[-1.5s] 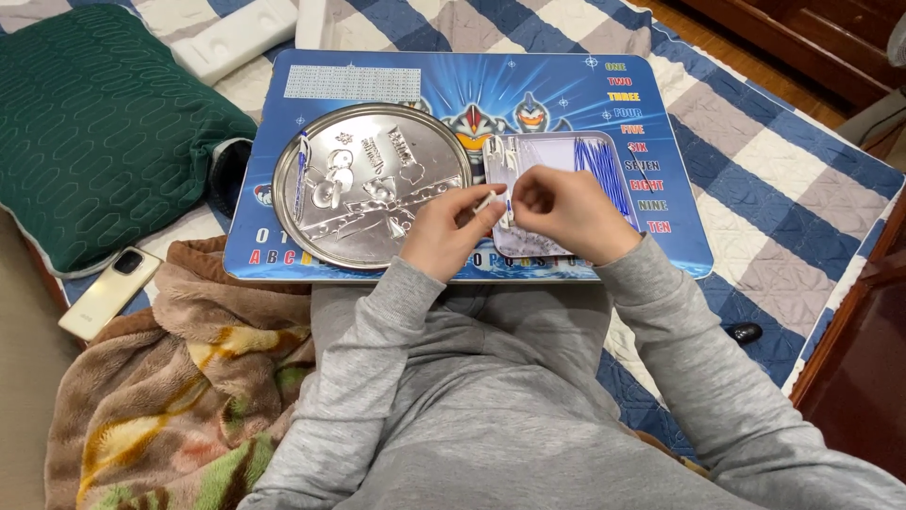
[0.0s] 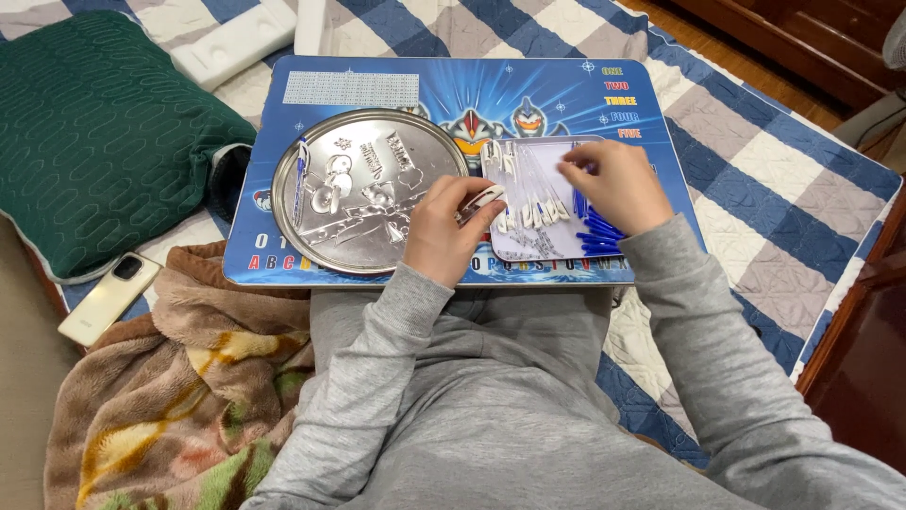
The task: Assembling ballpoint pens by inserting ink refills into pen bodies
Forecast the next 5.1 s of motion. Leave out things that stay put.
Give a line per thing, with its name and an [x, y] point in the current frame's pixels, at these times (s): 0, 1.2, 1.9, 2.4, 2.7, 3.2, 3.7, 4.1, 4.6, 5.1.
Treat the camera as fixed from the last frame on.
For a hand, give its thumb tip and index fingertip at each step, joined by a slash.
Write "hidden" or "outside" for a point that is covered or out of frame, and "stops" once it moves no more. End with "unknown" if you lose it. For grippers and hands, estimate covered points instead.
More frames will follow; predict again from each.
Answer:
clear pen body with white clip: [480, 200] [476, 201] [469, 198] [480, 207] [491, 221] [486, 208] stops
thin blue ink refill: hidden [606, 176] [581, 160] [528, 200] [522, 214] hidden hidden hidden hidden hidden
left hand: [502, 206]/[493, 187] [498, 205]/[490, 190] [489, 195]/[491, 182] [506, 205]/[507, 198] [519, 223]/[519, 214] [507, 207]/[506, 197] [507, 207]/[504, 200] [509, 209]/[506, 201] [508, 214]/[510, 204] [514, 213]/[514, 201]
right hand: [569, 168]/[575, 160] [614, 179]/[626, 175] [567, 169]/[558, 162] [543, 204]/[529, 199] [543, 216]/[532, 209] [570, 201]/[565, 192] [569, 242]/[577, 236] [583, 243]/[590, 239] [560, 206]/[557, 187] [536, 181]/[538, 162]

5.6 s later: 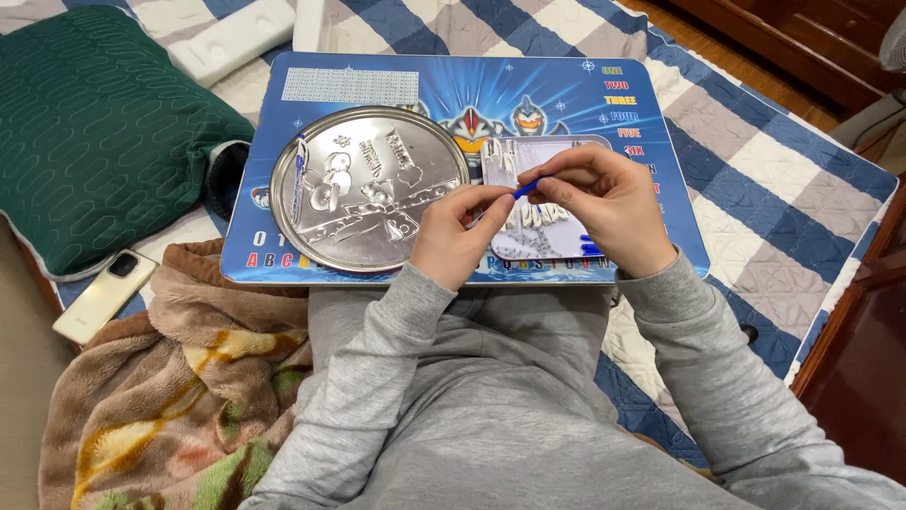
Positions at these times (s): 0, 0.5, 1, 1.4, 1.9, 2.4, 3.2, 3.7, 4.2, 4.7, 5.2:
clear pen body with white clip: [484, 210] [485, 208] [486, 212] [487, 210] [484, 212] [485, 209] [467, 210] [446, 198] [436, 181] [335, 155] [355, 181]
blue pen plunger: [525, 188] [525, 191] [512, 199] [510, 199] [500, 203] hidden hidden hidden [460, 161] [300, 162] hidden
left hand: [509, 200]/[513, 194] [515, 208]/[515, 192] [515, 209]/[512, 194] [515, 206]/[506, 193] [510, 206]/[498, 195] [516, 206]/[507, 189] [495, 192]/[490, 197] [472, 174]/[473, 177] [462, 165]/[458, 157] [326, 164]/[315, 156] [335, 205]/[338, 196]
right hand: [537, 183]/[535, 170] [545, 181]/[545, 167] [518, 199]/[519, 192] [526, 195]/[513, 201] [517, 214]/[499, 201] [538, 203]/[517, 184] [558, 188]/[533, 182] [550, 192]/[525, 189] [548, 197]/[523, 194] [538, 207]/[515, 204] [537, 211]/[513, 208]

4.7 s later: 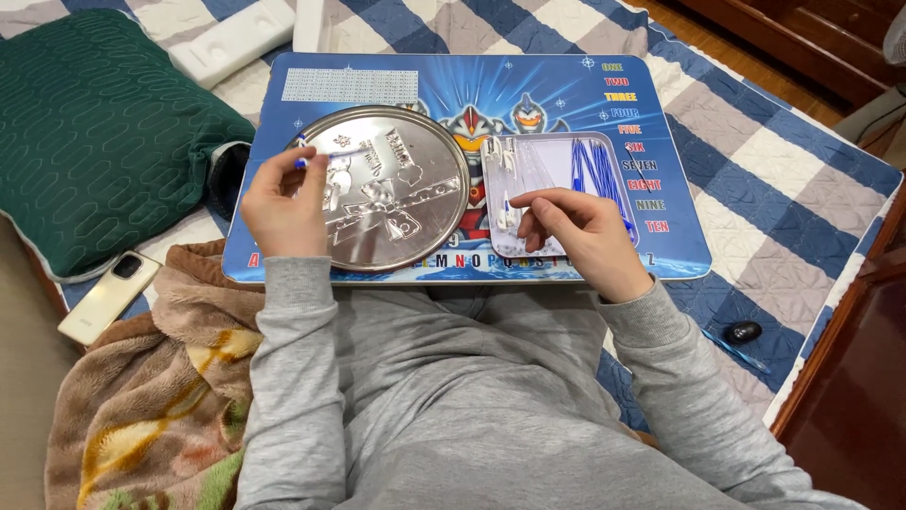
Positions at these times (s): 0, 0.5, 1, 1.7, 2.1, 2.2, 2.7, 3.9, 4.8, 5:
clear pen body with white clip: [334, 156] [355, 181] [301, 172] [297, 185] stops
blue pen plunger: [300, 163] hidden hidden [291, 223] stops
clear pen body with white clip: hidden hidden hidden [523, 200] [522, 198] [521, 198] [517, 195] [486, 189] stops
left hand: [325, 165]/[314, 157] [336, 205]/[338, 197] [299, 205]/[300, 198] [445, 200]/[446, 195] [461, 207]/[464, 202] [462, 208]/[464, 203] [466, 211]/[470, 206] [484, 199]/[485, 179] [477, 200]/[478, 183] [477, 200]/[478, 184]
right hand: [537, 206]/[514, 203] [536, 210]/[512, 207] [537, 206]/[521, 201] [523, 218]/[537, 214] [521, 212]/[537, 216] [521, 213]/[534, 218] [516, 207]/[534, 210] [563, 179]/[561, 168] [491, 249]/[489, 240] [498, 249]/[496, 241]

